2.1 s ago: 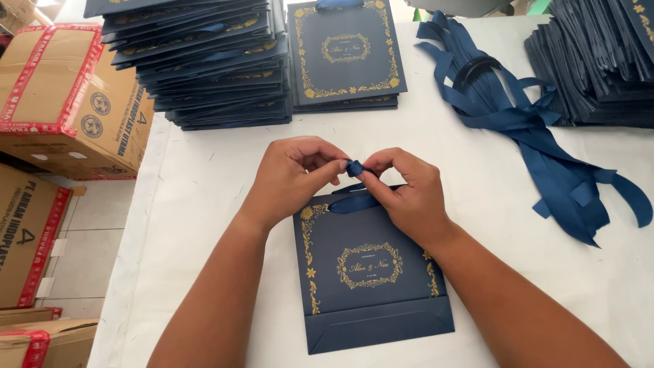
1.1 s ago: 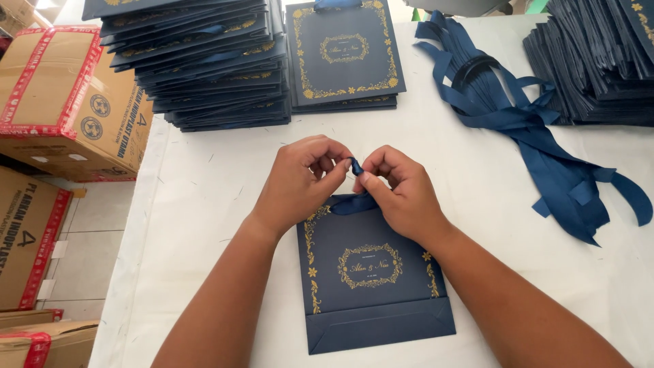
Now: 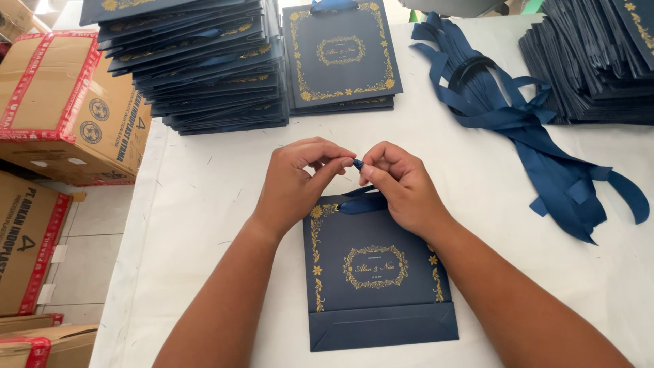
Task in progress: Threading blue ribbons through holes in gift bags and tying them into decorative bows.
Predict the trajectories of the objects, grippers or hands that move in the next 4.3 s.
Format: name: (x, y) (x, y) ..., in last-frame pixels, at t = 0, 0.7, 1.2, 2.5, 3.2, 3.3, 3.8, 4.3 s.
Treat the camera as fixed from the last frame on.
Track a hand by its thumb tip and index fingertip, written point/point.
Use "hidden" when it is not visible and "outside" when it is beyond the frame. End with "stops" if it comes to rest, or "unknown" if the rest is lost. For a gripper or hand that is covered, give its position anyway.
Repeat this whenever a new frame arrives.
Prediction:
blue satin ribbon: (359, 170) (373, 180) (371, 180) (367, 180) (365, 176) (363, 174) (364, 176) (397, 166)
left hand: (352, 158)/(356, 154) (374, 177)/(380, 175) (368, 177)/(373, 182) (365, 172)/(366, 180) (365, 173)/(366, 183) (364, 170)/(365, 180) (365, 172)/(371, 181) (343, 217)/(330, 219)
right hand: (365, 165)/(360, 172) (364, 162)/(366, 161) (373, 159)/(375, 156) (368, 175)/(368, 168) (376, 164)/(371, 161) (377, 162)/(372, 157) (382, 154)/(383, 163) (437, 115)/(437, 123)

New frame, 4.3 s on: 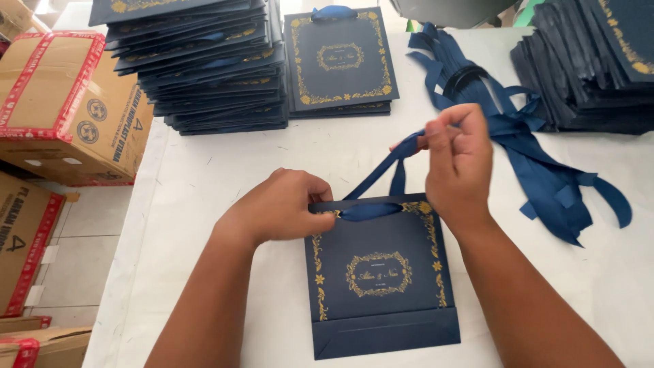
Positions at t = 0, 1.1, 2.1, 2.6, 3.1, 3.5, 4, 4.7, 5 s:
navy gift bag with gold border: (381, 277) (456, 318) (426, 273) (459, 193) (338, 39) (339, 57) (333, 69) (337, 61) (337, 61)
blue satin ribbon: (390, 169) (412, 359) (425, 289) (393, 141) hidden hidden hidden hidden hidden
navy gift bag with gold border: hidden (629, 27) (629, 27) (629, 27) (629, 27) (629, 27) (629, 27) outside outside
left hand: (338, 218)/(325, 221) outside/(397, 299) (340, 293)/(354, 288) (360, 185)/(325, 134) (363, 184)/(365, 176) (368, 191)/(367, 182) (365, 193)/(366, 185) stops
right hand: (428, 121)/(428, 129) outside/(411, 323) outside/(653, 225) (485, 238)/(498, 208) (365, 65)/(322, 36) (306, 42)/outside (292, 62)/(302, 30) (565, 111)/(647, 38) outside

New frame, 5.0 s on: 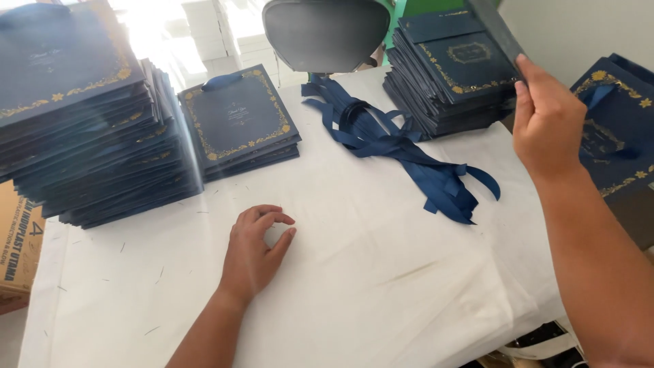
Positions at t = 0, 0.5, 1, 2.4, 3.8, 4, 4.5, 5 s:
navy gift bag with gold border: (499, 36) (302, 272) (312, 277) (317, 289) stops
blue satin ribbon: hidden hidden hidden (310, 224) (328, 227) stops
left hand: (290, 231)/(292, 225) (223, 209)/(235, 206) (323, 279)/(314, 228) (298, 243)/(274, 246) (303, 233)/(295, 232) (295, 228)/(292, 225) (289, 230)/(293, 230) (295, 231)/(294, 225)
right hand: (522, 84)/(520, 58) (388, 225)/(369, 200) (408, 142)/(404, 134) (335, 213)/(341, 193) (301, 235)/(294, 213) (309, 228)/(305, 223) (305, 230)/(300, 232) (304, 235)/(300, 225)

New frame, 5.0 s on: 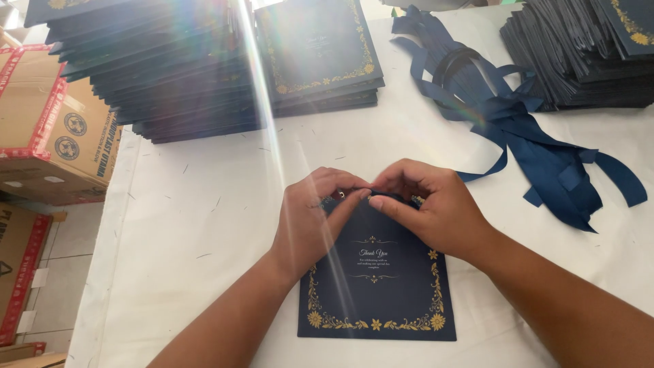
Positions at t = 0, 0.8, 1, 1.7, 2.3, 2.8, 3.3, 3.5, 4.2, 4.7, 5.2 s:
navy gift bag with gold border: (375, 261) (375, 261) (375, 261) (375, 261) (373, 288) (364, 295) (370, 292) (370, 292) (367, 288) (371, 290) (372, 292)
blue satin ribbon: (409, 194) (434, 167) (435, 171) (435, 169) (450, 175) (437, 175) (437, 173) (438, 174) (428, 171) stops
left hand: (367, 194)/(367, 187) (365, 200)/(369, 195) (363, 202)/(369, 196) (370, 194)/(373, 193) (363, 233)/(362, 205) (353, 226)/(364, 217) (361, 226)/(365, 215) (360, 229)/(364, 216) (366, 226)/(367, 204) (367, 216)/(364, 218) (350, 216)/(355, 223)
right hand: (374, 201)/(371, 187) (380, 199)/(372, 197) (375, 193)/(370, 189) (377, 191)/(373, 190) (385, 215)/(391, 216) (379, 225)/(384, 226) (377, 225)/(382, 225) (380, 225)/(385, 224) (377, 213)/(381, 215) (372, 214)/(374, 214) (373, 219)/(364, 214)

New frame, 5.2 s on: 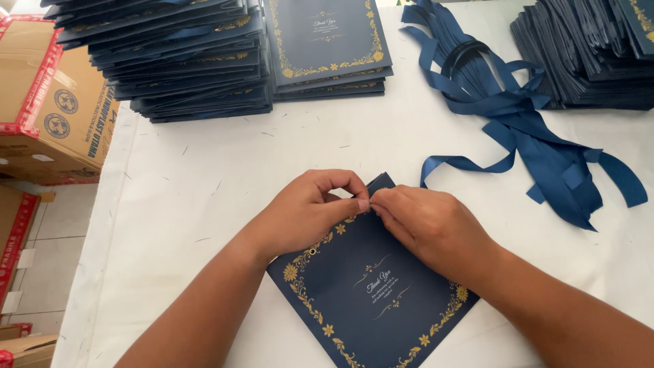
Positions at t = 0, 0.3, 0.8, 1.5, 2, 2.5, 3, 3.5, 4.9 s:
navy gift bag with gold border: (376, 282) (377, 276) (380, 275) (380, 276) (380, 275) (383, 277) (394, 279) (395, 278) (424, 285)
blue satin ribbon: (441, 163) (442, 161) (443, 160) (444, 161) (444, 161) (442, 161) (386, 201) (395, 202) (335, 171)
left hand: (357, 205)/(362, 212) (344, 194)/(365, 172) (368, 209)/(378, 170) (368, 206)/(380, 168) (368, 201)/(375, 164) (361, 204)/(372, 159) (310, 167)/(319, 123) (374, 201)/(378, 183) (286, 125)/(305, 106)
right hand: (380, 209)/(371, 203) (386, 202)/(386, 200) (386, 205)/(387, 205) (386, 207)/(387, 210) (382, 206)/(382, 210) (378, 210)/(374, 202) (383, 228)/(382, 192) (414, 204)/(403, 182) (434, 162)/(399, 146)

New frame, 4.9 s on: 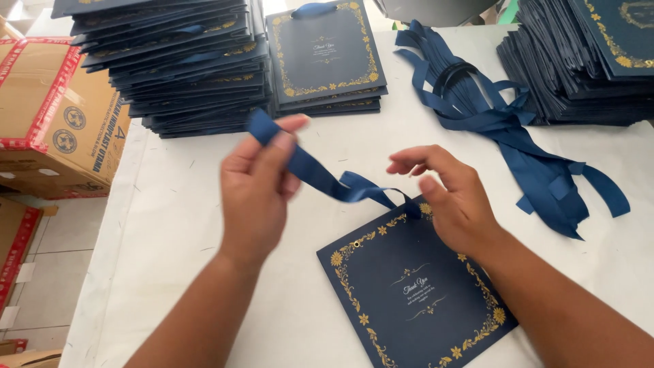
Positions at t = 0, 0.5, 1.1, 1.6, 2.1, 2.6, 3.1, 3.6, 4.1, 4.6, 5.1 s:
navy gift bag with gold border: (417, 290) (417, 290) (417, 290) (417, 290) (417, 290) (417, 290) (417, 290) (417, 290) (411, 290) (408, 287) (403, 287)
blue satin ribbon: (332, 182) (377, 200) (391, 201) (393, 203) (376, 196) (387, 201) (390, 200) (380, 198) (395, 197) (400, 190) (400, 192)
left hand: (288, 139)/(305, 123) (384, 207)/(389, 202) (373, 196)/(378, 186) (374, 201)/(380, 193) (372, 204)/(378, 198) (369, 199)/(375, 185) (366, 200)/(370, 196) (359, 214)/(350, 213) (358, 250)/(350, 247) (351, 216)/(367, 234) (360, 235)/(369, 237)
right hand: (423, 173)/(392, 159) (384, 206)/(372, 175) (384, 191)/(382, 190) (387, 196)/(384, 192) (382, 207)/(384, 208) (383, 198)/(382, 197) (376, 211)/(378, 179) (379, 202)/(378, 203) (377, 254)/(379, 258) (380, 239)/(384, 242) (379, 247)/(383, 249)

